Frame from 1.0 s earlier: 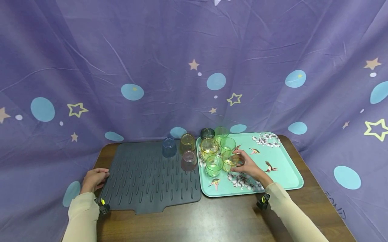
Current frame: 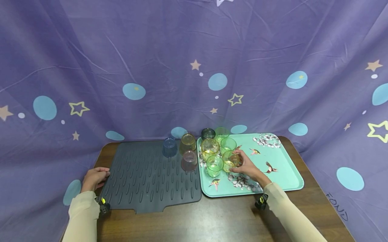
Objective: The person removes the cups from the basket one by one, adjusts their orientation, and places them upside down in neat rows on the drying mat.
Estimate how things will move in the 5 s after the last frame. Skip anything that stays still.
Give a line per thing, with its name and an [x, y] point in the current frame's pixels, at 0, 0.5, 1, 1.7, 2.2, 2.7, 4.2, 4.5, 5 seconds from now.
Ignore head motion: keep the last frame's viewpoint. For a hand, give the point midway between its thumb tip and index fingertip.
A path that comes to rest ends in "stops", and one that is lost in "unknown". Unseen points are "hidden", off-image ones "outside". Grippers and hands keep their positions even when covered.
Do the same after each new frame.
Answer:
yellow translucent cup: [232, 161] [235, 163] [241, 163] [238, 149] [213, 132] [180, 127] [150, 143] [150, 145] [151, 147]
right hand: [227, 161] [230, 161] [236, 159] [231, 144] [208, 131] [173, 126] [144, 143] [148, 146] [149, 147]

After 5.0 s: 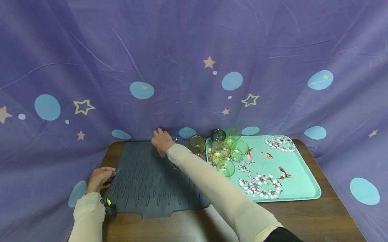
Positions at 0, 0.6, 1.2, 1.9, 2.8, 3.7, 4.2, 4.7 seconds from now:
right hand: [155, 148] [152, 148] [149, 144] [162, 137] [227, 144] [227, 165] [224, 170] [222, 170]

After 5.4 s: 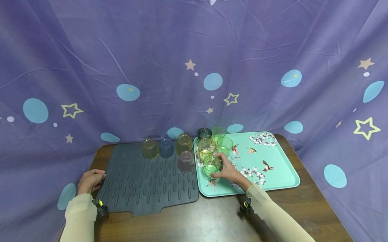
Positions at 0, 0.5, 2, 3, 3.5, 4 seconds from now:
green translucent cup: [212, 165] [214, 166] [200, 146] [177, 144] [167, 150] [163, 155]
right hand: [208, 165] [209, 165] [195, 145] [171, 146] [162, 150] [160, 154]

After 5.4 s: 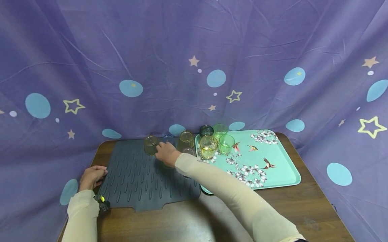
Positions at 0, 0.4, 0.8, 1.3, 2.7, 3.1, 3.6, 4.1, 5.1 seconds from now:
right hand: [158, 159] [160, 160] [159, 163] [158, 160] [220, 129] [227, 137] [227, 143] [224, 144] [222, 144]

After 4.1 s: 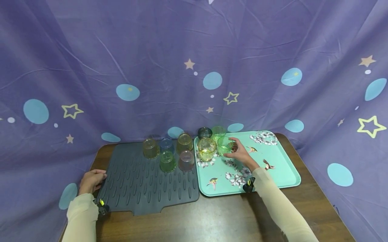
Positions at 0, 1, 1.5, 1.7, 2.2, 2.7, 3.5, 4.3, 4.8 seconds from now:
green translucent cup: [226, 147] [226, 148] [228, 148] [230, 148] [226, 138] [211, 133] [172, 136] [151, 149] [146, 157]
right hand: [222, 146] [221, 146] [223, 148] [225, 147] [220, 137] [207, 133] [166, 136] [146, 148] [140, 156]

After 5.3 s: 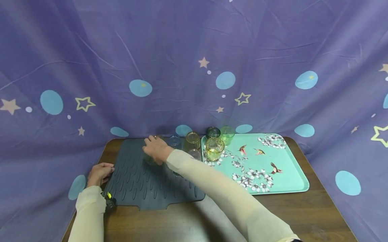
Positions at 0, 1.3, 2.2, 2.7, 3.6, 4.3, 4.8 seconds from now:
right hand: [147, 155] [145, 161] [146, 157] [168, 141] [215, 141] [215, 145] [213, 147]

